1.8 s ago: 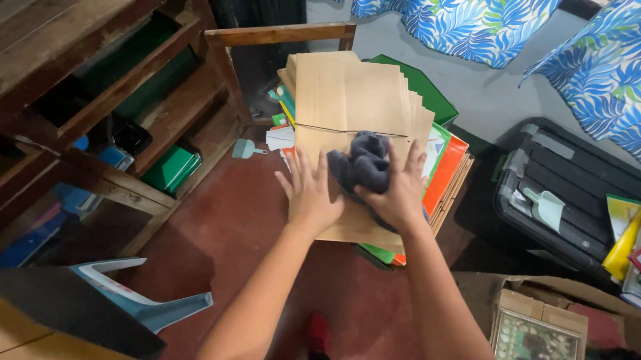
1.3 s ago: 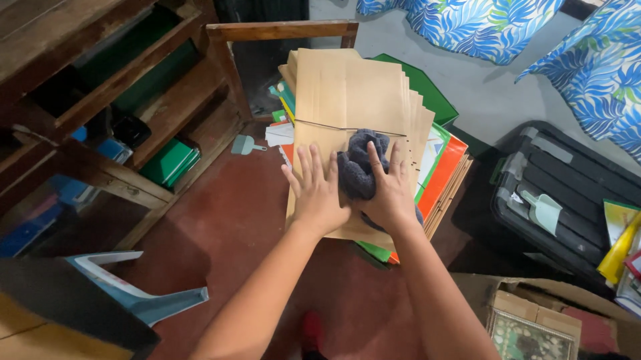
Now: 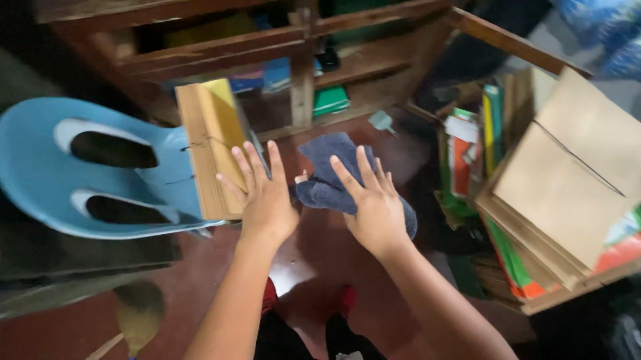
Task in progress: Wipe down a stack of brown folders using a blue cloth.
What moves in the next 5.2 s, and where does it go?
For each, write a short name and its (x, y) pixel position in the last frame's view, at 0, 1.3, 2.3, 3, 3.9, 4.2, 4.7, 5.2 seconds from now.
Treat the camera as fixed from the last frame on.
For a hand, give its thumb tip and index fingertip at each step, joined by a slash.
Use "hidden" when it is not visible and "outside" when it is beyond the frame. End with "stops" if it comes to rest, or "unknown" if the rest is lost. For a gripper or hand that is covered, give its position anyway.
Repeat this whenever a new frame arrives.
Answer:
dark blue cloth: (339, 178) (238, 153) (238, 148) (252, 137) (184, 154) (217, 107) (225, 169) (216, 180)
brown folder with elastic cord: hidden (220, 158) (215, 146) (240, 160) (241, 162) (227, 157) (228, 151) (232, 154)
left hand: (287, 205)/(268, 145) (228, 190)/(225, 182) (179, 183)/(188, 180) (207, 191)/(198, 177) (205, 199)/(191, 185) (199, 192)/(189, 174) (195, 188)/(193, 172) (201, 193)/(197, 180)
right hand: (347, 209)/(333, 158) (250, 174)/(251, 139) (254, 169)/(244, 134) (249, 158)/(243, 129) (185, 180)/(165, 154) (222, 133)/(206, 103) (236, 201)/(218, 169) (223, 212)/(210, 176)

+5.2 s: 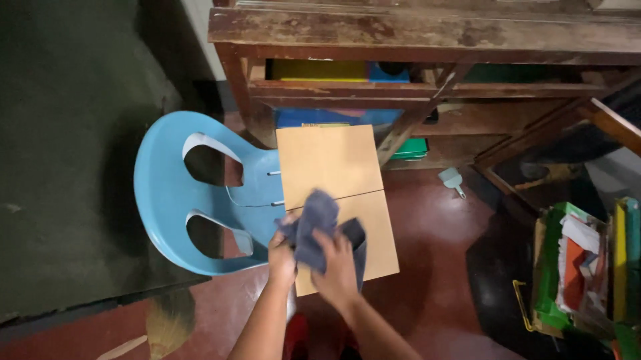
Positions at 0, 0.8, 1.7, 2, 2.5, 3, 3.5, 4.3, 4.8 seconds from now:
dark blue cloth: (320, 234) (342, 166) (423, 175) (419, 185) (316, 195) (315, 157) (371, 163) (332, 211) (388, 213)
brown folder with elastic cord: (335, 205) (334, 208) (363, 175) (338, 194) (336, 214) (332, 209) (331, 209) (337, 214) (336, 214)
left hand: (295, 237)/(293, 222) (295, 240)/(291, 228) (329, 201)/(320, 197) (294, 213)/(288, 214) (298, 229)/(282, 205) (295, 231)/(277, 208) (295, 228)/(283, 202) (293, 228)/(291, 215) (294, 224)/(282, 213)
right hand: (317, 270)/(318, 231) (339, 200)/(341, 165) (384, 222)/(412, 193) (399, 208)/(419, 203) (312, 233)/(306, 201) (303, 193)/(305, 164) (359, 193)/(368, 180) (324, 247)/(326, 227) (376, 229)/(397, 211)

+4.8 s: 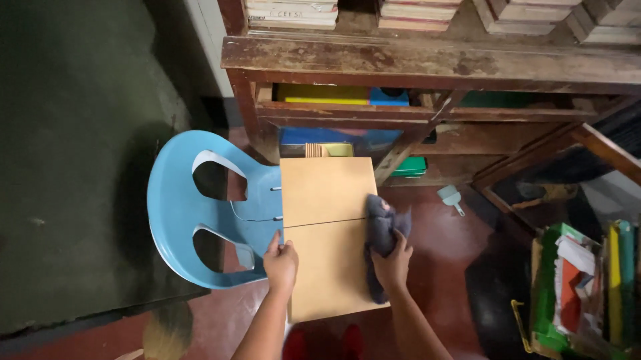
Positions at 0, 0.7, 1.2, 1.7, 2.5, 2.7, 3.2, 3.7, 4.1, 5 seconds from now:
dark blue cloth: (384, 232) (412, 229) (377, 242) (368, 243) (326, 255) (341, 255) (440, 291) outside outside outside
brown folder with elastic cord: (333, 232) (365, 200) (352, 202) (314, 213) (323, 226) (340, 226) (458, 259) outside outside outside
left hand: (291, 242)/(279, 231) (368, 282)/(374, 224) (360, 254)/(362, 238) (269, 243)/(273, 232) (325, 262)/(285, 228) (344, 262)/(309, 224) (456, 315)/(427, 261) outside outside outside
right hand: (372, 248)/(393, 230) (407, 241)/(426, 228) (357, 240)/(364, 236) (353, 252)/(375, 241) (333, 265)/(369, 240) (349, 266)/(387, 243) (454, 311)/(496, 298) outside outside outside

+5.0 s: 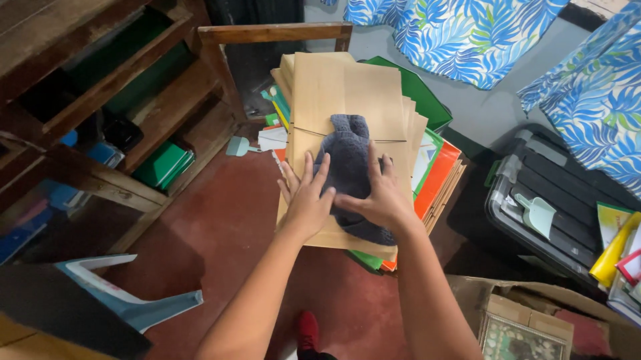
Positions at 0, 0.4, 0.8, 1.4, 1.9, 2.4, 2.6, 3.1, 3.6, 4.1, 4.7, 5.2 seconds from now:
dark blue cloth: (353, 172) (352, 158) (284, 192) (78, 308) (21, 350) (41, 345) (37, 341) (11, 317) (17, 359) outside outside (56, 206)
brown folder with elastic cord: hidden hidden hidden hidden hidden (23, 340) outside outside (31, 318) (27, 325) (59, 313) (39, 325)
left hand: (332, 189)/(326, 154) (343, 183)/(317, 153) (242, 209)/(222, 182) (25, 351)/outside outside (63, 359)/outside outside outside outside outside outside outside
right hand: (337, 204)/(373, 144) (352, 189)/(359, 154) (298, 235)/(291, 186) (122, 343)/(77, 309) outside/(33, 338) (64, 359)/(52, 324) (55, 357)/(47, 322) (27, 338)/(11, 303) outside/(28, 356) outside outside (73, 227)/(73, 212)

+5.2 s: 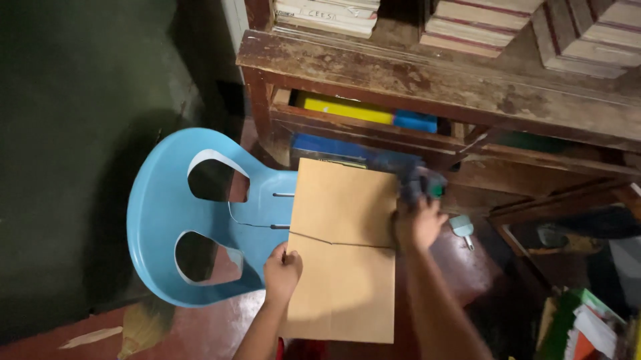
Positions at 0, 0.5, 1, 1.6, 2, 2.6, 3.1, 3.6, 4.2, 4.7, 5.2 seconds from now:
dark blue cloth: (419, 186) (402, 234) (369, 233) (414, 248) (321, 250) (335, 209) (374, 194) (380, 208) (342, 241) (417, 249) (369, 257)
brown folder with elastic cord: (343, 246) (342, 249) (374, 239) (339, 238) (342, 240) (333, 244) (328, 246) (332, 245) (355, 244) (354, 227) (313, 243)
left hand: (292, 256)/(293, 247) (294, 257)/(296, 252) (320, 245)/(350, 250) (292, 244)/(281, 241) (287, 258)/(291, 248) (290, 257)/(285, 250) (288, 261)/(286, 255) (293, 265)/(291, 262) (299, 253)/(314, 254) (312, 250)/(296, 239) (270, 263)/(271, 261)
right hand: (408, 206)/(419, 198) (385, 262)/(401, 249) (338, 278)/(371, 239) (393, 267)/(411, 263) (315, 291)/(318, 259) (332, 243)/(337, 226) (358, 211)/(372, 199) (373, 240)/(379, 228) (313, 294)/(346, 243) (396, 283)/(419, 245) (368, 269)/(375, 267)

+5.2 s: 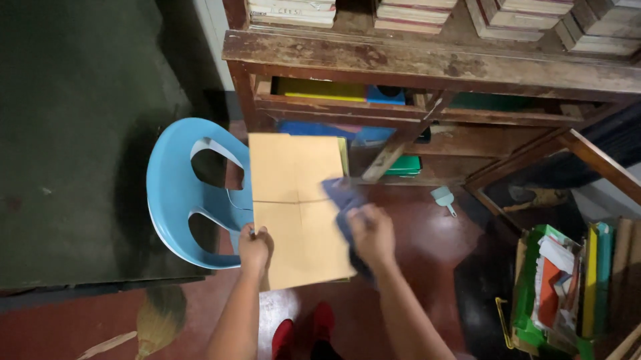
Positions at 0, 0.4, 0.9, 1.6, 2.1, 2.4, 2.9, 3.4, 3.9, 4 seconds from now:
dark blue cloth: (348, 208) (328, 237) (346, 236) (470, 301) outside outside outside outside outside (609, 339)
brown folder with elastic cord: (299, 206) (300, 213) (320, 204) (461, 250) outside outside outside outside stops
left hand: (262, 228)/(263, 227) (270, 239)/(255, 223) (305, 232)/(275, 213) (425, 279)/(407, 242) outside/(587, 332) outside outside outside (591, 352)/(579, 309) (544, 327)/(536, 287)
right hand: (347, 217)/(353, 217) (326, 255)/(353, 228) (346, 257)/(378, 228) (458, 321)/(509, 312) outside outside outside outside outside outside/(618, 333)

